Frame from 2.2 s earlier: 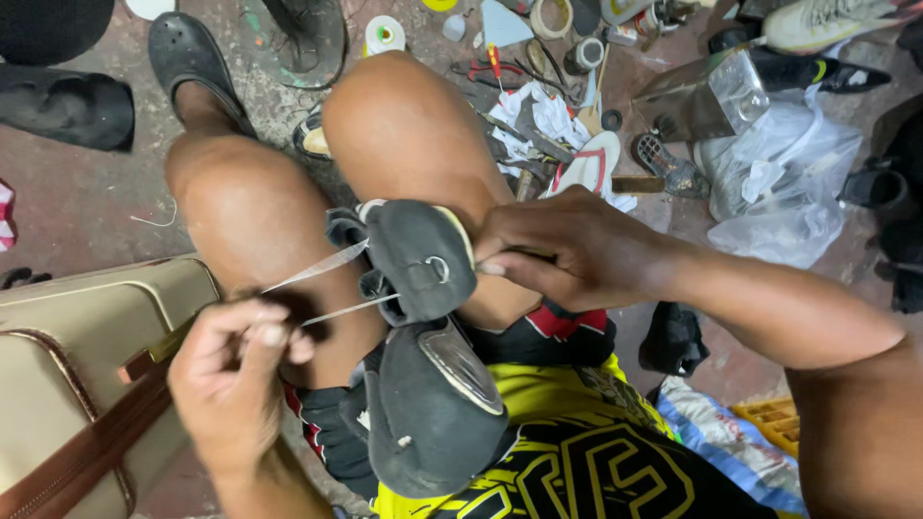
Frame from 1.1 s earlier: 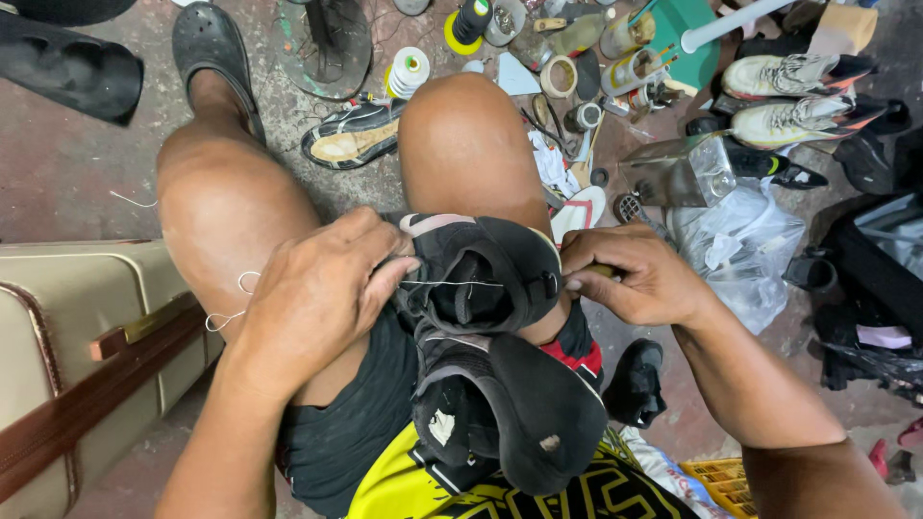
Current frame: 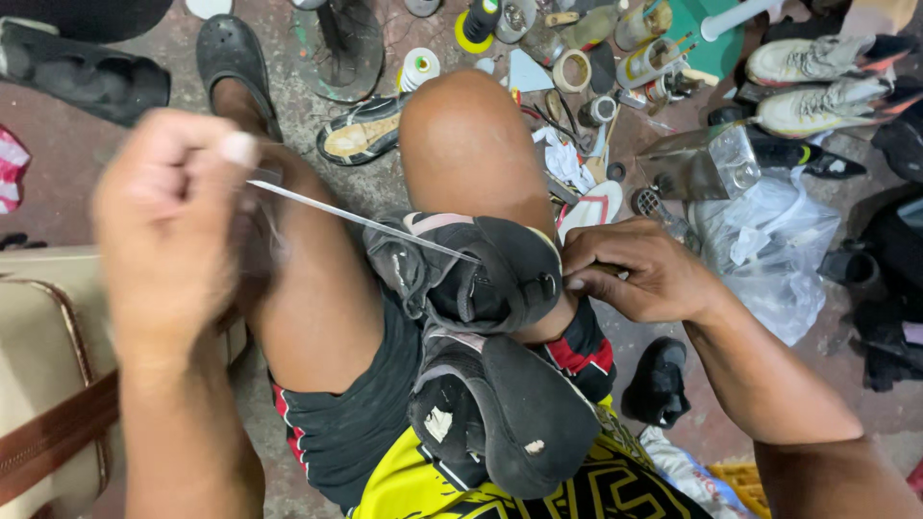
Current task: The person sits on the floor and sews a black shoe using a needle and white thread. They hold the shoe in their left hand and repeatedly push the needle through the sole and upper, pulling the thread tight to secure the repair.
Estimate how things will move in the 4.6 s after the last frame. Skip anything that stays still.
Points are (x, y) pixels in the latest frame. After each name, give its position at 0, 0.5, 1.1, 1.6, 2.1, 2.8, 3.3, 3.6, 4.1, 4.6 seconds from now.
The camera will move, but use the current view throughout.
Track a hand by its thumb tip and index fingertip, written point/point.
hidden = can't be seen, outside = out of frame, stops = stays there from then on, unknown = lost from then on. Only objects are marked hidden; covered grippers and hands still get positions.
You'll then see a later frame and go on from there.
black shoe with metal heel ring: (476, 271) (481, 261) (469, 251) (453, 250) (453, 249) (453, 254) (442, 258) (431, 258) (505, 253) (497, 257)
sewing awl with wooden handle: (603, 270) (587, 264) (556, 267) (527, 275) (520, 274) (548, 258) (567, 247) (578, 241) (568, 256) (557, 300)
white thread: (353, 219) (307, 254) (350, 261) (342, 218) (347, 219) (345, 223) (371, 212) (530, 259) (560, 258) (544, 264)
left hand: (237, 152)/(238, 169) (409, 292)/(417, 271) (335, 270)/(360, 275) (412, 295)/(412, 291) (416, 291)/(421, 283) (407, 300)/(410, 288) (416, 295)/(422, 280) (363, 270)/(365, 242) (583, 307)/(546, 248) (540, 235)/(521, 220)
right hand: (571, 278)/(572, 273) (565, 274)/(553, 269) (542, 278)/(519, 270) (542, 296)/(518, 270) (540, 296)/(514, 267) (519, 299)/(525, 273) (523, 292)/(565, 258) (574, 260)/(610, 239) (577, 266)/(609, 250) (577, 311)/(564, 272)

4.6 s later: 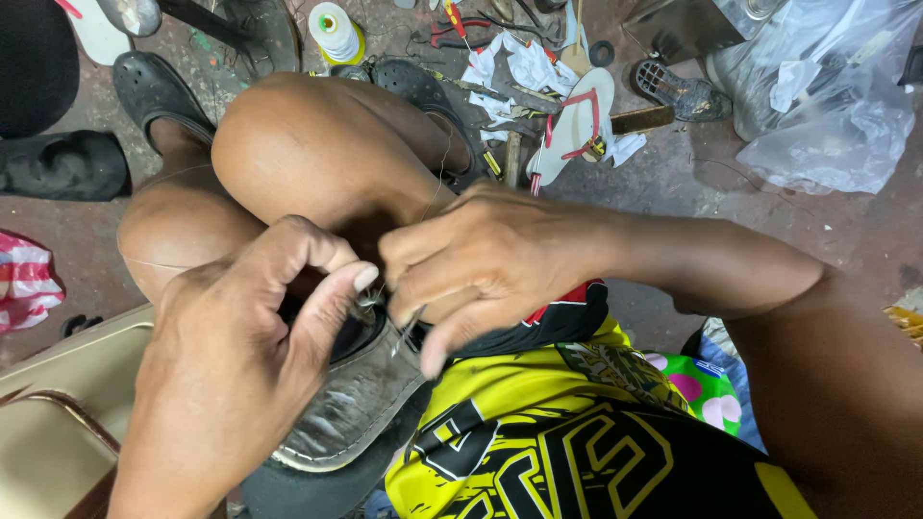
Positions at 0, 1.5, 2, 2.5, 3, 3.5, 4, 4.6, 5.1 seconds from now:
black shoe with metal heel ring: (335, 306) (322, 304) (323, 301) (325, 301) (330, 316) (332, 300) (316, 298) stops
sewing awl with wooden handle: (407, 332) hidden (501, 256) (435, 286) (419, 290) (414, 292) (411, 285) (416, 291) (449, 201)
white thread: (378, 300) (356, 262) (428, 284) (400, 292) (405, 298) (220, 340) (220, 313) (232, 287) (402, 270)
left hand: (355, 276)/(334, 265) (420, 405)/(357, 191) (223, 356)/(203, 307) (286, 334)/(265, 352) (267, 374)/(269, 350) (143, 369)/(158, 420) (284, 352)/(281, 327) (175, 331)/(224, 366) (261, 327)/(284, 312)

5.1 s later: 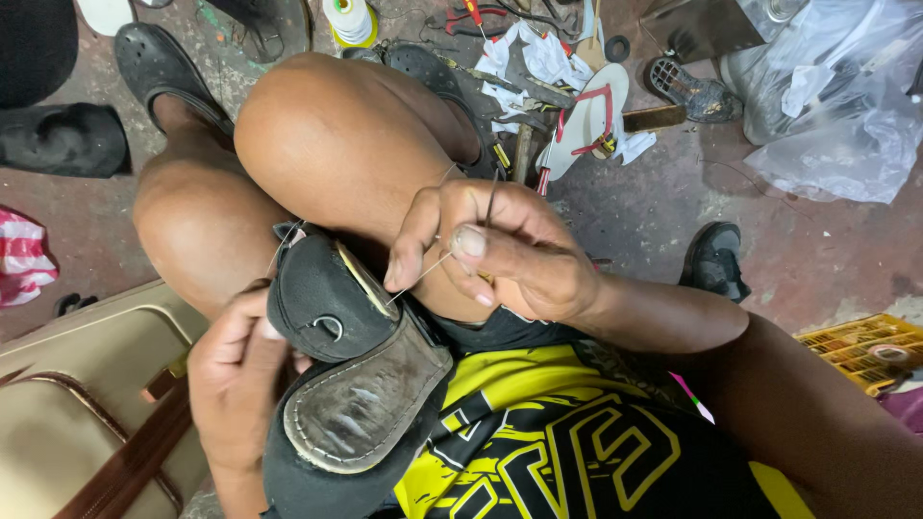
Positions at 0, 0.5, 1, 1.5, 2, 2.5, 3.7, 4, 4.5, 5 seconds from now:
black shoe with metal heel ring: (329, 296) (344, 293) (340, 290) (327, 291) (325, 311) (324, 318) (315, 302) stops
sewing awl with wooden handle: (490, 209) (438, 202) (393, 195) (428, 245) (434, 299) (405, 328) (370, 311) (349, 311) (334, 310) (330, 307)
white thread: (425, 271) (358, 269) (363, 178) (381, 253) (424, 245) (430, 240) (371, 216) stops
left hand: (274, 321)/(296, 305) (354, 324)/(346, 324) (340, 318)/(321, 332) (321, 362)/(330, 299) (332, 392)/(334, 322) (329, 395)/(337, 332) (337, 316)/(329, 301) (338, 312)/(328, 299) (335, 315)/(323, 300) (334, 311)/(320, 302)
right hand: (466, 237)/(473, 276) (387, 268)/(414, 294) (356, 234)/(397, 263) (421, 207)/(389, 248) (452, 301)/(420, 287) (428, 336)/(382, 329) (446, 325)/(364, 306) (388, 316)/(352, 309) (364, 323)/(351, 315) (358, 314)/(335, 302)

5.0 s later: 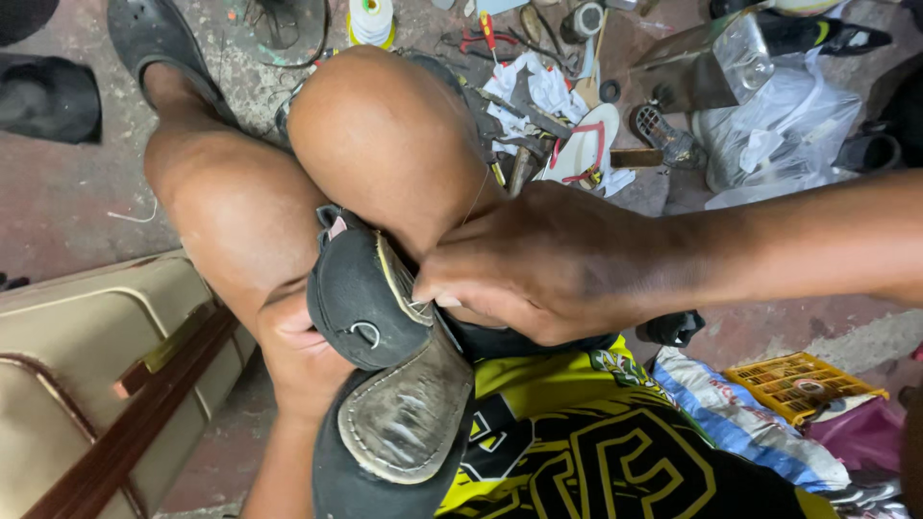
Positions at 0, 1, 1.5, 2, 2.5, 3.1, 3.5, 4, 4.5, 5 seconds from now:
black shoe with metal heel ring: (366, 291) (357, 290) (358, 289) (352, 292) (362, 288) (391, 287) (428, 296) (409, 282) (404, 285) (398, 278)
sewing awl with wooden handle: (425, 300) (420, 301) (417, 302) (412, 305) (436, 296) (462, 287) (490, 290) (487, 284) (482, 290) (466, 282)
white thread: (476, 199) (476, 199) hidden hidden hidden (349, 256) (336, 356) (344, 335) stops
left hand: (388, 307)/(372, 296) (384, 308)/(363, 291) (379, 302)/(361, 286) (374, 299)/(359, 284) (355, 308)/(346, 292) (330, 338)/(325, 311) (240, 360)/(268, 365) (369, 302)/(384, 287) (375, 302)/(387, 288) (389, 303)/(394, 297)
right hand: (455, 310)/(431, 295) (451, 312)/(438, 298) (438, 315)/(433, 302) (430, 313)/(428, 298) (444, 309)/(440, 283) (481, 292)/(467, 278) (503, 294)/(492, 284) (507, 296)/(481, 280) (502, 298)/(481, 282) (505, 299)/(472, 273)

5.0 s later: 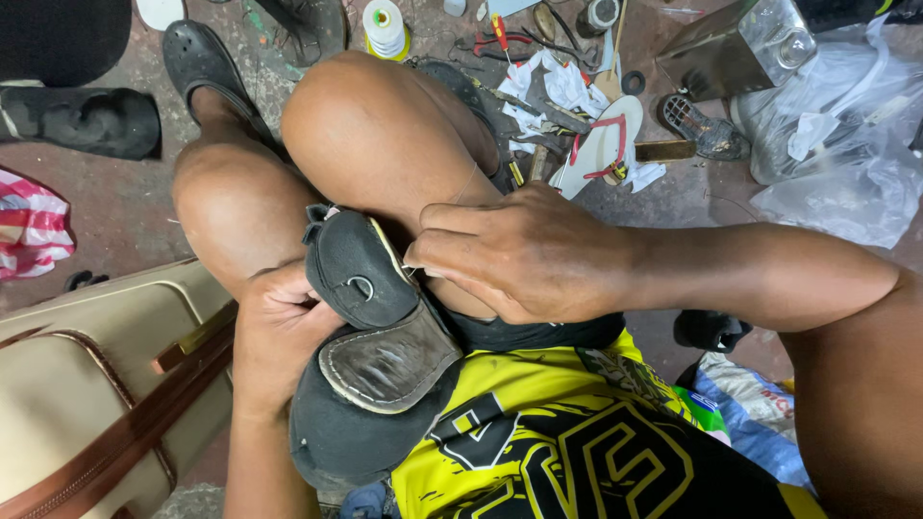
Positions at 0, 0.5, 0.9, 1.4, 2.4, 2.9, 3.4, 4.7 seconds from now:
black shoe with metal heel ring: (361, 265) (375, 268) (387, 272) (377, 294) (388, 244) (368, 306) (373, 327) (366, 316)
black shoe with stitched worn sole: (372, 389) (372, 389) (372, 389) (372, 389) (409, 421) (377, 409) (353, 425) (363, 432)
sewing awl with wooden handle: (414, 265) hidden hidden hidden hidden (435, 299) (441, 320) hidden
white thread: (305, 309) (305, 312) (322, 312) (298, 324) (268, 388) (245, 437) (245, 437) hidden
left hand: (362, 292)/(367, 287) (367, 289)/(374, 282) (379, 296)/(395, 277) (317, 324)/(323, 297) (387, 443)/(388, 413) (336, 499)/(344, 449) (351, 477)/(351, 431) (383, 342)/(401, 284)
right hand: (453, 282)/(418, 257) (447, 274)/(440, 262) (443, 273)/(482, 251) (449, 271)/(474, 248) (473, 254)/(460, 246) (468, 310)/(432, 295) (474, 328)/(433, 317) (458, 314)/(429, 298)

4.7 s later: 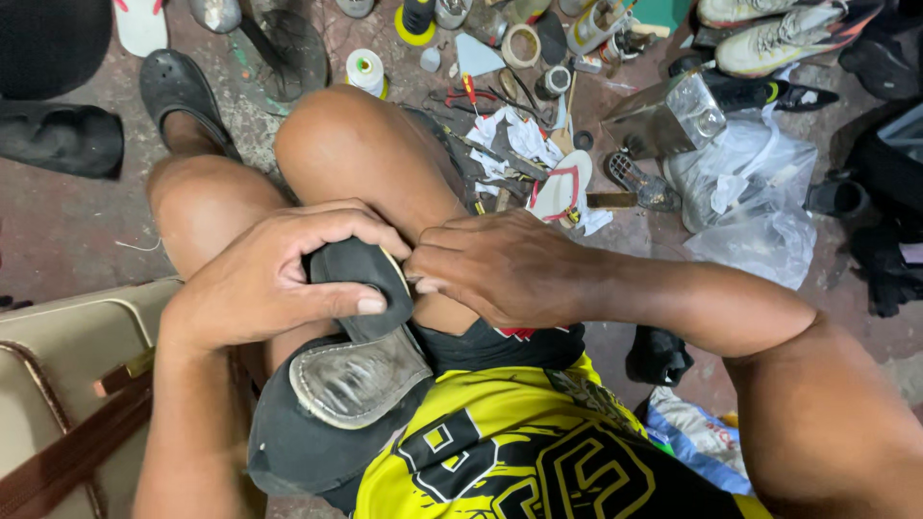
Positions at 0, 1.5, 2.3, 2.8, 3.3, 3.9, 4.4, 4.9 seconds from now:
black shoe with metal heel ring: (361, 284) (395, 286) (388, 280) (411, 262) (408, 261) (413, 261) (347, 287) (367, 268)
sewing awl with wooden handle: hidden hidden (552, 222) (590, 148) (608, 111) (572, 167) (516, 255) (455, 263)
white thread: hidden (459, 250) (488, 246) (502, 231) (435, 211) (494, 256) (475, 219) (438, 249)
left hand: (378, 307)/(399, 254) (427, 248)/(414, 241) (436, 290)/(466, 216) (467, 320)/(461, 137) (477, 333)/(469, 136) (476, 337)/(464, 148) (283, 328)/(303, 287) (332, 300)/(335, 283)
right hand: (447, 292)/(421, 273) (457, 299)/(470, 281) (490, 264)/(491, 260) (445, 251)/(458, 237) (629, 51)/(613, 58) (490, 296)/(467, 241) (493, 282)/(458, 214) (404, 324)/(385, 231)

